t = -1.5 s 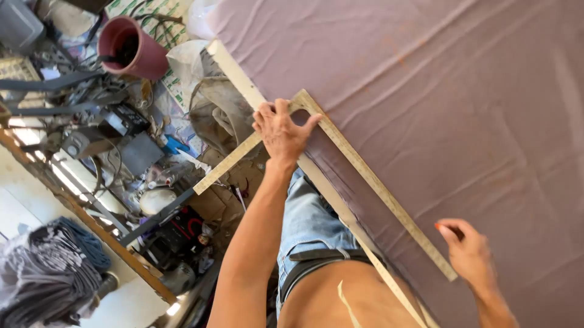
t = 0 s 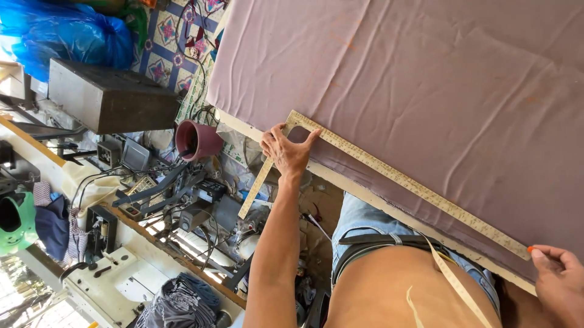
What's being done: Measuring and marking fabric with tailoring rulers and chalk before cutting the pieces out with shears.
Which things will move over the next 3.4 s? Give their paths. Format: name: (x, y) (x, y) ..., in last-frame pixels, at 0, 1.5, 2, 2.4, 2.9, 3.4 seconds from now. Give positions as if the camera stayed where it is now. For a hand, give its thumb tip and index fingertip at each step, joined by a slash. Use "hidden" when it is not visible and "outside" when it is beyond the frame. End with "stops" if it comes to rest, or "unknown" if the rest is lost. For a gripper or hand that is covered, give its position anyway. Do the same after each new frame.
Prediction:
L-shaped metal square ruler: (367, 159) (356, 153) (363, 161) (354, 152) (319, 129) (345, 146)
left hand: (320, 132)/(283, 126) (366, 158)/(314, 128) (366, 160)/(312, 128) (386, 176)/(328, 138) (387, 177)/(332, 140) (383, 180)/(331, 138)
right hand: (537, 251)/(534, 250) (536, 251)/(526, 250) (533, 253)/(529, 250) (507, 208)/(505, 206) (318, 119)/(320, 122) (360, 144)/(365, 147)

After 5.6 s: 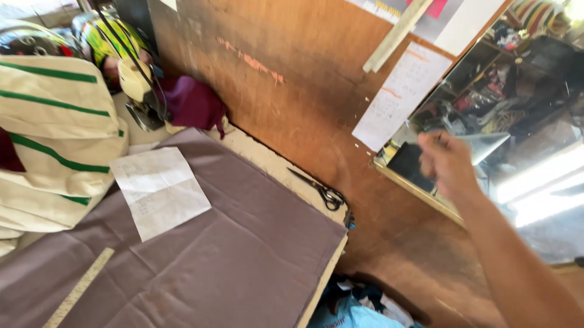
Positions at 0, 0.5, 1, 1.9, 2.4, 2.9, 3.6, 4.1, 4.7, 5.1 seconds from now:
curved metal ruler: (398, 33) outside (377, 87) (257, 257) (160, 324) (171, 298) (176, 302) (179, 301) (180, 295) (166, 303)
right hand: (419, 136)/(419, 143) outside (265, 129)/(274, 126) outside (245, 307)/(251, 311) (240, 223)/(243, 220) (225, 219)/(230, 213) (227, 217)/(232, 210) (220, 220)/(217, 212) (162, 297)/(151, 304)

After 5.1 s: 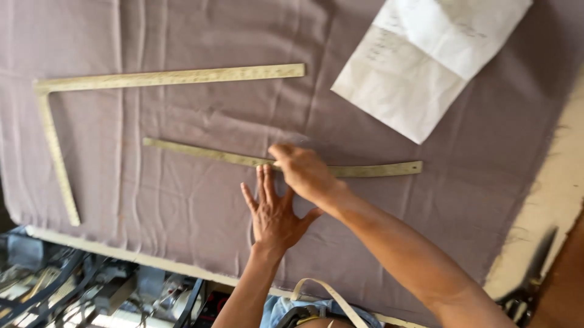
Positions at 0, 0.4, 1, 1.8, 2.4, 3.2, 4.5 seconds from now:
curved metal ruler: (281, 166) (289, 166) (274, 165) (291, 168) (263, 204) (325, 294) (327, 295)
orange tailor's chalk: hidden hidden hidden (433, 166) (422, 234) outside outside
left hand: (325, 211)/(298, 175) (323, 213)/(297, 169) (321, 213)/(296, 178) (281, 186)/(277, 165) (262, 205)/(260, 205) (300, 323)/(291, 303) (305, 310)/(285, 289)
right hand: (283, 162)/(272, 156) (285, 157)/(281, 152) (281, 162)/(284, 163) (441, 169)/(438, 170) (425, 241)/(424, 238) outside outside

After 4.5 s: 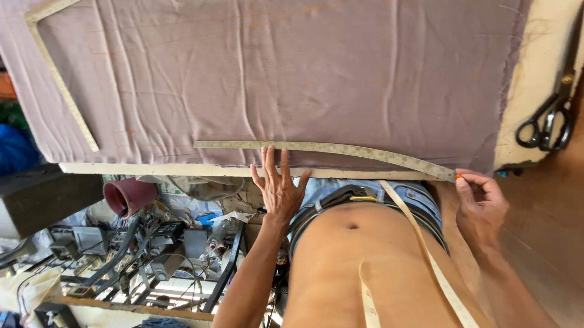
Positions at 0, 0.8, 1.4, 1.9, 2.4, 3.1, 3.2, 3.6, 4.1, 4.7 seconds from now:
curved metal ruler: (328, 148) (355, 153) (367, 152) (384, 151) (386, 149) (374, 149) (375, 149) (371, 150) (280, 140) (262, 136)
orange tailor's chalk: (458, 176) (481, 180) (492, 188) hidden hidden (506, 185) (504, 186) (507, 187) hidden hidden
left hand: (310, 170)/(284, 149) (236, 148)/(218, 145) (243, 143)/(224, 140) (256, 145)/(235, 143) (254, 141)/(235, 142) (257, 143)/(244, 139) (256, 143)/(245, 139) (284, 146)/(248, 140) (296, 146)/(249, 138) (292, 144)/(249, 136)
right hand: (462, 179)/(462, 177) (484, 183)/(489, 183) (494, 193)/(500, 192) unknown

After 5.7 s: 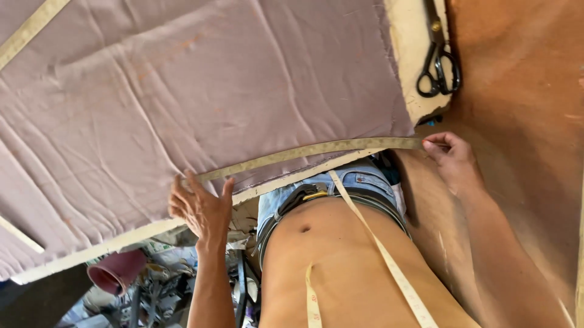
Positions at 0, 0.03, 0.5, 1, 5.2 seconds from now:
L-shaped metal square ruler: (32, 27) (32, 27) (32, 27) (32, 27) outside
curved metal ruler: (299, 152) (300, 153) (322, 143) (194, 122) (167, 120)
left hand: (234, 180)/(195, 173) (238, 182)/(200, 168) (232, 169)/(233, 168) (150, 179)/(151, 183) outside
right hand: (425, 144)/(427, 145) (425, 145)/(427, 145) (437, 127)/(435, 126) (378, 159)/(368, 161) (421, 149)/(432, 136)

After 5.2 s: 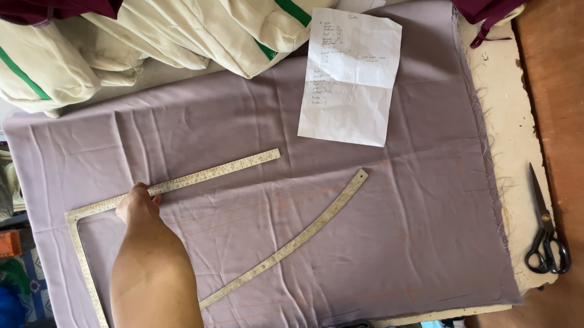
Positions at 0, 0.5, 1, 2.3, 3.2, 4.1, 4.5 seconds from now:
L-shaped metal square ruler: (146, 192) (147, 190) (126, 188) (195, 255) (388, 261) (403, 288) (400, 284)
left hand: (145, 185)/(134, 207) (153, 180)/(126, 204) (113, 200)/(110, 207) (193, 315)/(192, 320) (376, 282)/(369, 261) (403, 295)/(373, 294) (401, 290)/(369, 289)

